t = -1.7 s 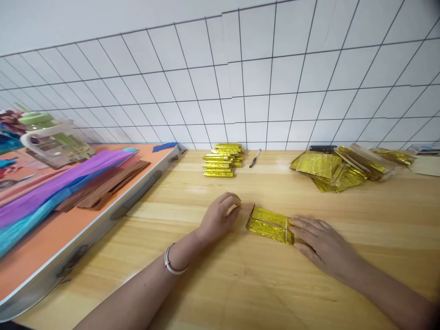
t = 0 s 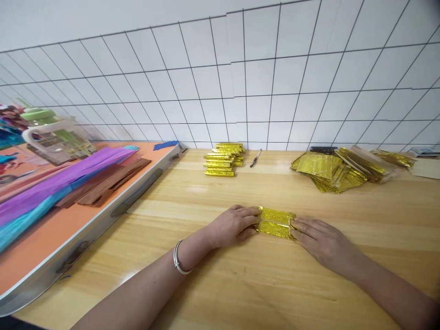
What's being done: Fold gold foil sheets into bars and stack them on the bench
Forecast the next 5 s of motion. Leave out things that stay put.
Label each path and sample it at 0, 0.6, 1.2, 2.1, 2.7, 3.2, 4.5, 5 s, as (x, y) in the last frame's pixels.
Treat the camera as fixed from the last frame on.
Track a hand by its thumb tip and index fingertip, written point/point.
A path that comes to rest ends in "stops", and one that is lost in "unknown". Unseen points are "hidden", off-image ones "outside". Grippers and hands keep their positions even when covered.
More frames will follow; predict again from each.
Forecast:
left hand: (256, 232)/(265, 223) (255, 230)/(262, 228) (257, 227)/(259, 229) (259, 225)/(257, 227) (260, 225)/(258, 228) (259, 225)/(258, 227) (258, 227)/(260, 230) (262, 232)/(262, 231)

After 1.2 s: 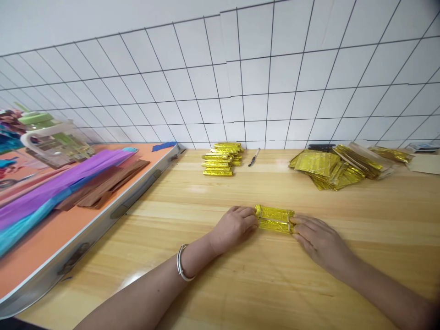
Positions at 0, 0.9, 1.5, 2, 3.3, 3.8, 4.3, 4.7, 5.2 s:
left hand: (255, 226)/(257, 227) (257, 223)/(256, 225) (258, 224)/(256, 226) (258, 223)/(257, 226) (256, 226)/(258, 228) (260, 230)/(261, 229) (263, 234)/(263, 232) (262, 238)/(263, 235) (259, 235)/(265, 231)
right hand: (300, 235)/(293, 233) (296, 232)/(297, 233) (297, 231)/(296, 233) (296, 231)/(298, 234) (297, 230)/(293, 230) (297, 230)/(293, 229) (298, 230)/(293, 230) (303, 235)/(277, 229) (300, 238)/(279, 231)

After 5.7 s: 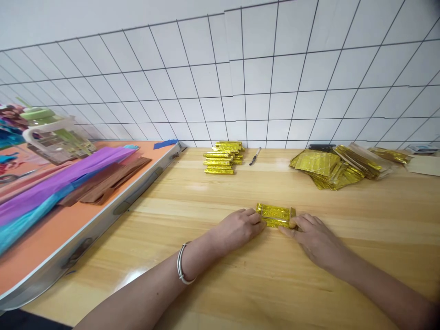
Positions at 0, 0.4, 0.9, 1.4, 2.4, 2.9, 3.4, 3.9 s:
gold foil sheet: (276, 215) (276, 216) (274, 218) (275, 218) (276, 220) (277, 222) stops
right hand: (298, 235)/(278, 229) (296, 235)/(282, 229) (300, 235)/(289, 229) (301, 232)/(290, 231) (302, 232)/(292, 234) (303, 234)/(296, 233) (302, 233)/(297, 235) (302, 233)/(299, 237)

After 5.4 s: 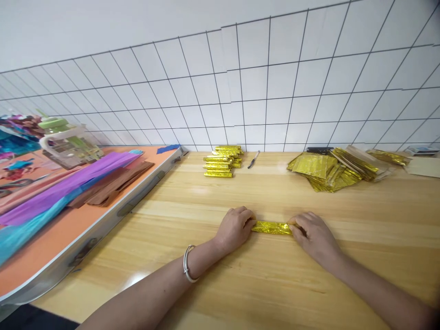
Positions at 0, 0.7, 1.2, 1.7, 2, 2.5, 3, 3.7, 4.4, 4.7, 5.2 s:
gold foil sheet: (272, 227) (271, 229) (272, 228) (274, 224) (274, 226) (273, 227) (277, 228) (271, 227) (272, 227) (272, 224) (275, 211)
left hand: (254, 220)/(254, 223) (254, 223)/(252, 224) (247, 224)/(252, 224) (251, 221)/(257, 215) (251, 221)/(254, 224) (253, 219)/(251, 222) (264, 238)/(272, 230) (262, 264)/(268, 232) (260, 254)/(265, 231) (260, 250)/(265, 227) (282, 236)/(271, 218)
right hand: (294, 226)/(290, 229) (294, 227)/(292, 229) (295, 231)/(288, 226) (304, 232)/(294, 229) (300, 231)/(296, 231) (291, 225)/(298, 230) (293, 224)/(293, 224) (290, 264)/(280, 231) (295, 260)/(287, 237) (298, 253)/(289, 230) (299, 231)/(289, 216)

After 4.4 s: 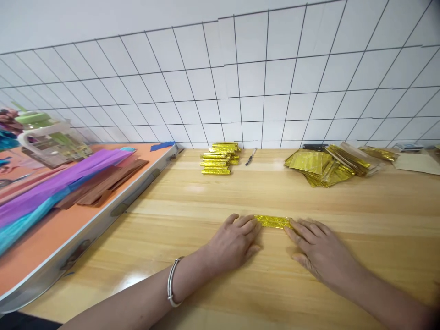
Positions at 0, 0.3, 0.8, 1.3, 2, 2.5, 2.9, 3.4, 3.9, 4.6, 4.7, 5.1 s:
gold foil sheet: (272, 222) (272, 218) (274, 206) (275, 205) (272, 206) (274, 205) (268, 203) (267, 204) (269, 206) stops
left hand: (262, 248)/(265, 226) (262, 243)/(265, 222) (282, 230)/(271, 213) (283, 230)/(270, 214) (277, 231)/(271, 211) (272, 232)/(274, 207) (271, 232)/(273, 207) (269, 231)/(269, 207) (267, 231)/(268, 208) (264, 225)/(265, 209) (261, 218)/(264, 209) (262, 206)/(258, 207)
right hand: (295, 252)/(286, 231) (297, 246)/(289, 224) (298, 224)/(288, 211) (298, 222)/(290, 205) unknown

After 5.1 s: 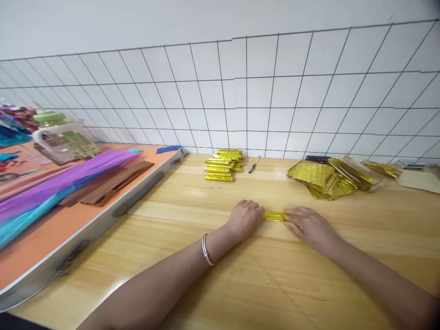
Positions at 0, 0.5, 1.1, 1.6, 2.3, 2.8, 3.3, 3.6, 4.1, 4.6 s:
left hand: (264, 217)/(260, 217) (268, 225)/(270, 221) (272, 239)/(273, 215) (276, 239)/(274, 214) (263, 217)/(268, 213) (261, 217)/(261, 212) (257, 216)/(259, 219) stops
right hand: (287, 224)/(283, 218) (282, 229)/(282, 215) (277, 239)/(273, 213) unknown

